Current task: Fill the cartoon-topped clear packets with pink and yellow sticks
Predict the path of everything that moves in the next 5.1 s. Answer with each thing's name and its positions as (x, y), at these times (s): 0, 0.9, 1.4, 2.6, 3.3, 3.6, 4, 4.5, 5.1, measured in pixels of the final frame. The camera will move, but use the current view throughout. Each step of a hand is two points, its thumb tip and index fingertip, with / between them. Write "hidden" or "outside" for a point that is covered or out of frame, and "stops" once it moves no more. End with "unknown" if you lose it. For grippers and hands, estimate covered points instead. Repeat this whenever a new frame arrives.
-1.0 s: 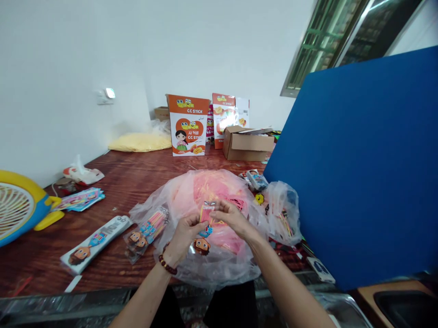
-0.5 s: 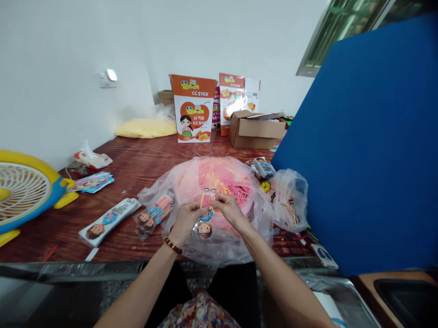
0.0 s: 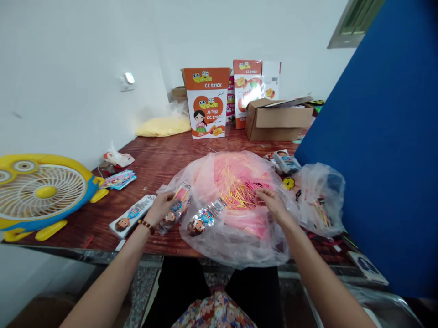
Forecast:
cartoon-printed clear packet: (206, 217) (212, 215) (209, 215) (201, 204) (194, 197) (213, 220) (216, 225) (217, 226) (217, 229)
left hand: (181, 199)/(181, 203) (211, 212)/(208, 212) (209, 209)/(209, 210) (199, 198)/(199, 197) (197, 193)/(194, 190) (218, 210)/(214, 207) (222, 214)/(217, 214) (223, 216)/(219, 216) (224, 216)/(219, 219)
right hand: (254, 192)/(253, 194) (249, 205)/(252, 203) (239, 200)/(239, 196) (249, 194)/(249, 195) (244, 195)/(246, 200) (246, 195)/(245, 199) (246, 199)/(248, 199) (249, 198)/(248, 198) (248, 199)/(248, 202)

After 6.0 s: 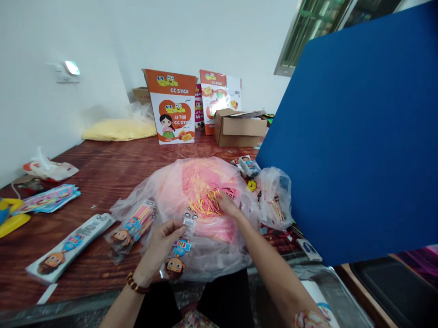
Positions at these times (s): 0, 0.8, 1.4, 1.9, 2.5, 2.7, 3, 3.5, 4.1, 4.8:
cartoon-printed clear packet: (182, 244) (190, 245) (188, 245) (187, 247) (188, 246) (189, 246) (191, 246) (196, 236) (192, 224) (184, 228)
bunch of pink and yellow sticks: hidden (206, 204) (225, 198) (221, 202) (222, 205) (220, 204) (220, 210) (203, 218) (197, 211) (186, 213)
left hand: (189, 229)/(186, 232) (201, 226)/(196, 232) (196, 229)/(196, 237) (194, 230)/(196, 237) (196, 229)/(199, 234) (198, 228)/(201, 235) (200, 229)/(203, 233) (201, 219)/(204, 220) (198, 217)/(199, 213) (191, 224)/(190, 217)
right hand: (212, 198)/(213, 201) (207, 211)/(214, 216) (220, 198)/(219, 197) (218, 198)/(215, 196) (219, 201)/(216, 201) (219, 200)/(216, 200) (220, 205)/(217, 207) (209, 203)/(205, 196) (205, 204)/(205, 208) (186, 215)/(191, 218)

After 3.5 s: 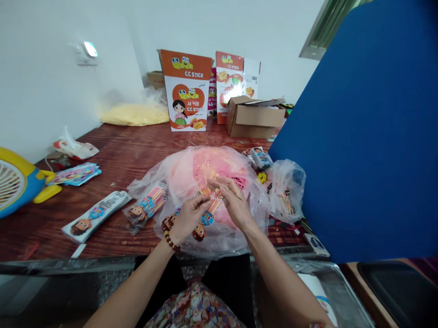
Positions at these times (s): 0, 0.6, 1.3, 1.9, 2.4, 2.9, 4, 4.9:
cartoon-printed clear packet: (207, 216) (204, 205) (196, 208) (147, 202) stops
cartoon-printed clear packet: (177, 215) (177, 215) (177, 215) (177, 215) (186, 213) (190, 207) (194, 210) (196, 212)
bunch of pink and yellow sticks: (214, 200) (208, 194) (197, 196) (153, 192) hidden hidden hidden hidden
left hand: (211, 203)/(214, 204) (209, 200)/(210, 196) (202, 205)/(201, 199) (154, 192)/(151, 194) (184, 206)/(182, 202) (182, 197)/(183, 198) (190, 205)/(188, 204) (190, 206)/(188, 206)
right hand: (221, 187)/(217, 180) (217, 188)/(216, 192) (198, 197)/(201, 200) (225, 190)/(223, 189) (232, 190)/(230, 189) (239, 189)/(235, 189) (230, 197)/(229, 198) (222, 193)/(220, 192)

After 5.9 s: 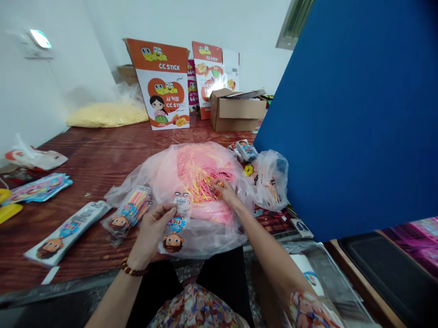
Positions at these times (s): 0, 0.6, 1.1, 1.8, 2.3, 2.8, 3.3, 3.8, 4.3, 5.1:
cartoon-printed clear packet: (177, 222) (174, 224) (174, 229) (181, 230) (180, 229) (179, 230) (182, 228) (184, 222) (189, 212) (184, 209)
bunch of pink and yellow sticks: hidden hidden hidden hidden (197, 191) (215, 184) (213, 187) (199, 194) (192, 203) (184, 199)
left hand: (180, 209)/(177, 209) (176, 211)/(173, 211) (181, 210)/(176, 212) (189, 211)/(184, 217) (191, 211)/(187, 216) (189, 213)/(190, 220) (189, 212)/(193, 218) (192, 206)/(195, 208) (191, 198)/(192, 197) (188, 208)/(188, 207)

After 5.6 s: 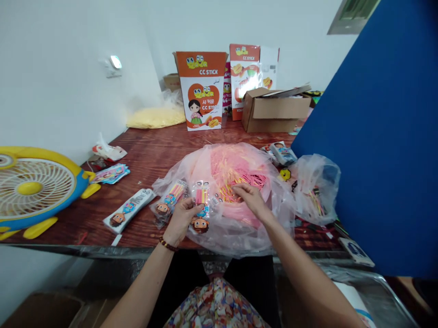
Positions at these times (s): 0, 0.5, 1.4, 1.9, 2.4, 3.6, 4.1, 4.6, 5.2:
cartoon-printed clear packet: (201, 207) (212, 213) (217, 218) (211, 217) hidden (170, 199) stops
bunch of pink and yellow sticks: (201, 197) (215, 204) (220, 209) (213, 208) hidden hidden hidden hidden hidden
large translucent plastic bag of sticks: (227, 198) (227, 198) (227, 198) (227, 198) (227, 198) (228, 193) (230, 191) stops
left hand: (205, 206)/(203, 203) (219, 214)/(216, 211) (223, 218)/(222, 215) (214, 214)/(212, 214) unknown
right hand: (234, 189)/(232, 191) (246, 192)/(244, 193) (228, 185)/(229, 182) (226, 189)/(221, 191) (245, 189)/(243, 191) (256, 211)/(255, 202) (256, 223)/(257, 201) (257, 216)/(259, 200) (263, 207)/(260, 207)

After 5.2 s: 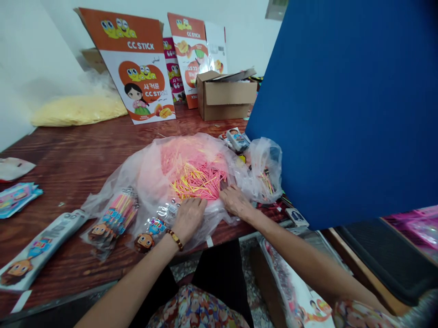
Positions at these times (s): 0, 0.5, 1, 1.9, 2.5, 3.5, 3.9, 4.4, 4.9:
cartoon-printed clear packet: (157, 227) (157, 227) (157, 227) (152, 226) (164, 237) (161, 242) (165, 242) (165, 238) (167, 223)
bunch of pink sticks: hidden hidden hidden hidden (217, 185) (193, 188) (195, 192) (182, 201) (170, 212)
large translucent plastic bag of sticks: (183, 189) (183, 193) (180, 197) (177, 203) stops
left hand: (201, 209)/(203, 208) (202, 223)/(210, 213) (186, 219)/(192, 212) (154, 214)/(154, 213) (169, 213)/(167, 218) (174, 221)/(173, 232) (174, 221)/(175, 231) (173, 217)/(177, 221) (168, 208)/(170, 207)
right hand: (223, 198)/(220, 198) (215, 191)/(218, 191) (213, 192)/(213, 192) (212, 184)/(215, 190) (211, 188)/(212, 192) (187, 193)/(187, 195) (190, 190)/(180, 186) (178, 200)/(171, 194) (176, 204)/(173, 198)

